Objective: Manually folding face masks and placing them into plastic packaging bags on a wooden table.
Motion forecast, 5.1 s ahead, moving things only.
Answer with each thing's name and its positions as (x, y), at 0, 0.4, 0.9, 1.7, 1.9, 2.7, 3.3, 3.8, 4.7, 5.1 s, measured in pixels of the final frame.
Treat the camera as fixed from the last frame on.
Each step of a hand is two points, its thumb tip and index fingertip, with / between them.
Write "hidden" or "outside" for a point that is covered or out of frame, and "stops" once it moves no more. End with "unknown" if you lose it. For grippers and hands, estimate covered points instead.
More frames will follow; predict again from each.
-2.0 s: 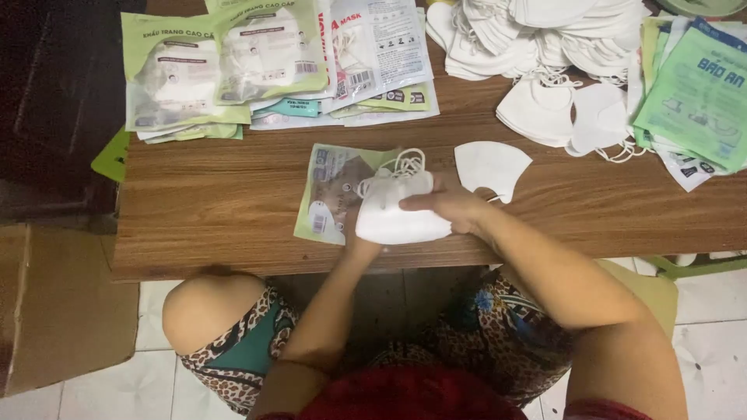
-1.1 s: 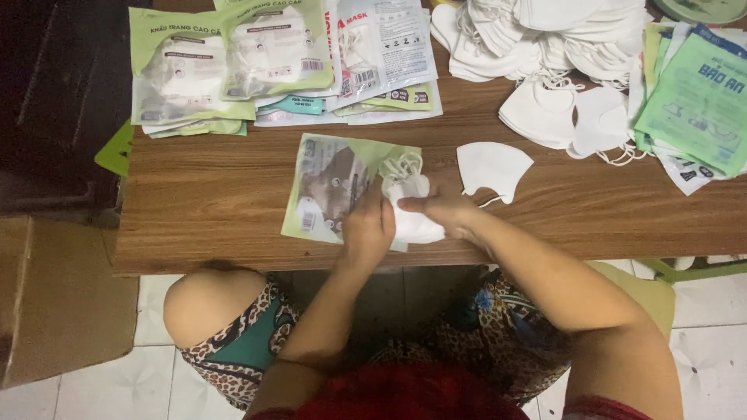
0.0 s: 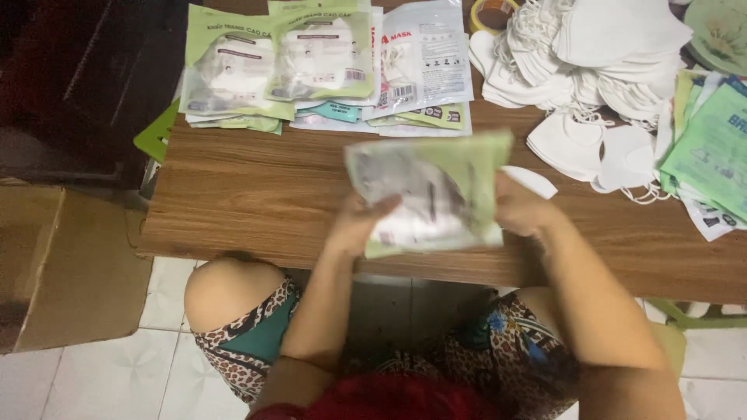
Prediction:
green plastic mask bag: (430, 194) (217, 26) (237, 51) stops
bundle of white masks: (418, 203) (221, 24) (237, 56) stops
white folded face mask: (532, 181) (532, 181) (532, 181) (502, 209) (477, 220) (443, 209) (445, 209) (447, 207) (439, 210) (437, 212)
small stack of white masks: (565, 144) (565, 144) (565, 144) (565, 144) (565, 144) (556, 138) (537, 185) (514, 189) (540, 176) (540, 176)
white folded face mask: hidden hidden hidden hidden hidden hidden hidden hidden (504, 209) (450, 219)
left hand: (402, 198)/(395, 184) (200, 77)/(206, 23) (220, 105)/(240, 51) (429, 218)/(436, 190) (438, 213)/(432, 192) (414, 197)/(418, 184) (411, 193)/(419, 192) stops
right hand: (480, 179)/(472, 147) (516, 164)/(510, 140) (511, 170)/(504, 147) (489, 204)/(497, 187) (460, 212)/(466, 202) (545, 167)/(551, 152) (540, 180)/(532, 160) (501, 195)/(513, 165) (505, 186)/(504, 181) (450, 195)/(452, 191)

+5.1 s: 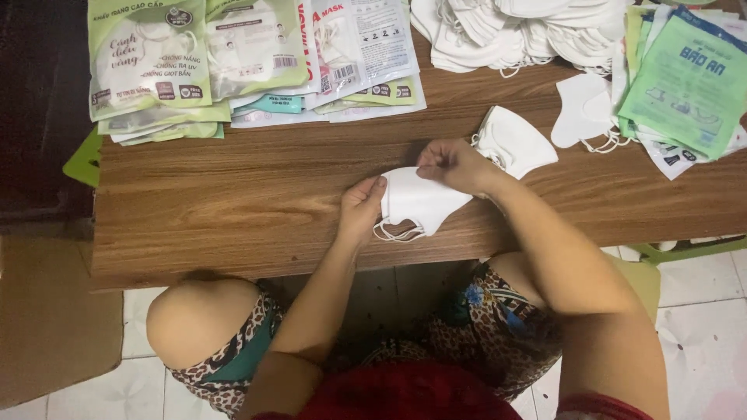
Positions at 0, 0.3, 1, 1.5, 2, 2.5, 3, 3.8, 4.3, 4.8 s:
white folded face mask: (403, 198) (404, 199) (413, 199) (415, 199) (414, 197) (403, 198) (410, 199) (418, 198) stops
white folded face mask: hidden hidden hidden (500, 146) (488, 150) (429, 205) (422, 197) stops
right hand: (417, 174)/(419, 169) (414, 176)/(414, 171) (491, 121)/(490, 114) (505, 141)/(516, 122) (493, 142)/(496, 125) (416, 189)/(426, 182) (413, 182)/(416, 176) (505, 141)/(514, 121) (500, 145)/(505, 130) (501, 143)/(513, 124)

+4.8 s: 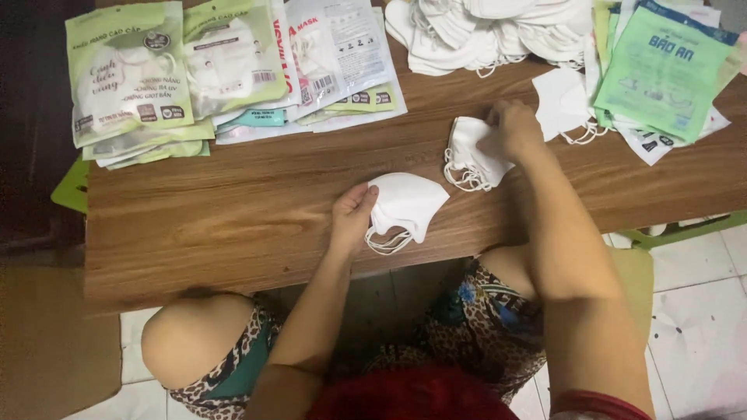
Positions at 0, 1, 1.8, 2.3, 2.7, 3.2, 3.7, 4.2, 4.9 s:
white folded face mask: (480, 149) (416, 196) (409, 200) (407, 199) (408, 199) hidden hidden hidden hidden
white folded face mask: hidden hidden hidden (478, 152) (475, 136) (412, 197) (406, 200) stops
right hand: (481, 144)/(491, 124) (410, 174)/(415, 168) (417, 159)/(416, 156) (483, 142)/(491, 127) (478, 120)/(486, 112) (404, 180)/(406, 174) (398, 187)/(400, 182) (462, 135)/(466, 126) (477, 133)/(478, 122)

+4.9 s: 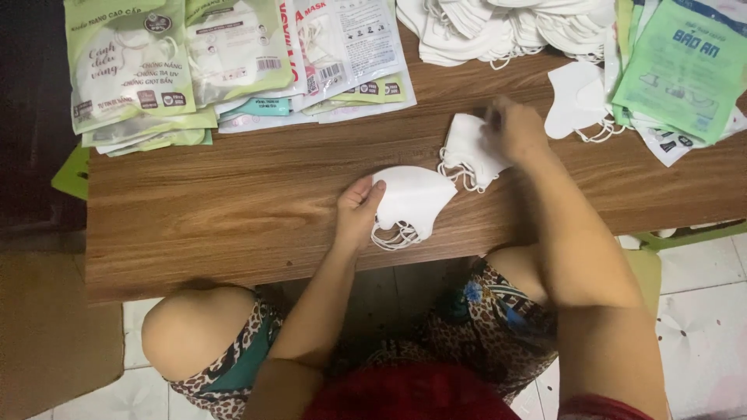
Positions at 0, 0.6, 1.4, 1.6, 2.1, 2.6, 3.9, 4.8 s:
white folded face mask: (410, 201) (406, 200) (412, 199) (412, 200) (413, 200) (405, 204) (405, 194) (398, 177)
white folded face mask: (476, 147) (418, 198) (416, 196) (415, 197) (416, 196) hidden hidden hidden
white folded face mask: hidden hidden hidden hidden (471, 147) (428, 193) (409, 191) hidden
white folded face mask: hidden hidden hidden hidden hidden hidden (472, 141) (415, 176)
left hand: (384, 182)/(384, 176) (378, 180)/(384, 174) (382, 180)/(383, 173) (383, 181)/(383, 173) (383, 181)/(384, 173) (382, 181)/(384, 174) (387, 191)/(387, 176) (388, 157)/(389, 153)
right hand: (488, 128)/(490, 117) (413, 176)/(416, 173) (484, 138)/(499, 114) (480, 144)/(495, 120) (481, 143)/(487, 121) (425, 180)/(428, 174) (479, 144)/(491, 115) (416, 161)/(423, 149)

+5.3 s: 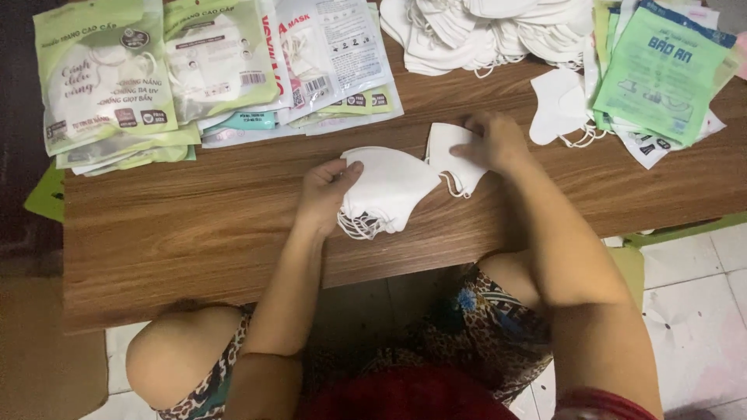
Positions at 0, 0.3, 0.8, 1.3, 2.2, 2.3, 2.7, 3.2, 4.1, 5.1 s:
white folded face mask: (385, 188) (390, 191) (383, 189) (389, 194) (392, 191) (390, 190) (385, 190) (379, 187) (384, 193) (369, 184)
small stack of white masks: (454, 156) (454, 156) (454, 156) (454, 156) (454, 156) (454, 156) (449, 147) (446, 134) (388, 193) hidden
white folded face mask: (455, 155) (454, 157) (455, 148) (406, 184) (397, 189) (395, 187) (390, 187) (383, 185) hidden hidden
left hand: (362, 165)/(362, 166) (367, 167)/(371, 170) (362, 165)/(363, 168) (370, 167)/(375, 171) (364, 169)/(369, 171) (359, 167)/(364, 166) (355, 167)/(359, 167) (354, 166)/(356, 166) (369, 168)/(370, 168) (322, 162)/(343, 158)
right hand: (454, 147)/(468, 125) (456, 155)/(467, 136) (459, 131)/(463, 125) (404, 167)/(407, 161) (438, 144)/(439, 137) (458, 137)/(460, 123) (462, 146)/(471, 128) (460, 126)/(472, 104) (391, 182)/(392, 170) (378, 203)/(377, 184)

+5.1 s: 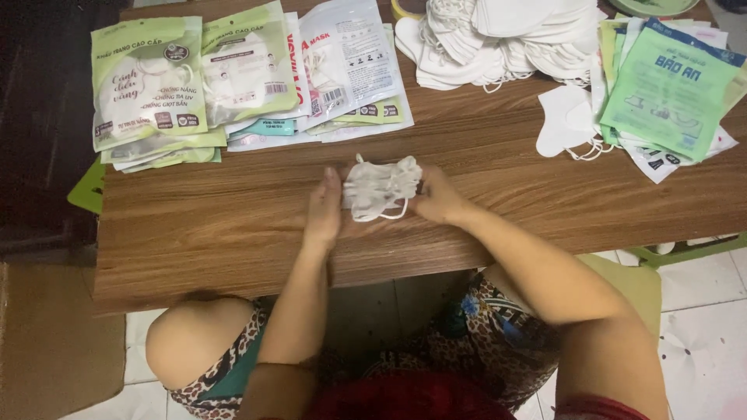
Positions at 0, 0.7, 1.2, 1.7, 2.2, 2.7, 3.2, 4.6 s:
white folded face mask: (381, 189) (384, 197) (398, 213) (377, 193) stops
left hand: (337, 166)/(357, 164) (352, 173)/(368, 174) (402, 216)/(379, 178) (366, 189)/(369, 171) stops
right hand: (389, 208)/(389, 190) (391, 211)/(393, 191) (406, 215)/(402, 177) (410, 187)/(407, 166) (410, 176)/(400, 166) (411, 182)/(403, 149) (405, 187)/(400, 168) (407, 180)/(394, 161)

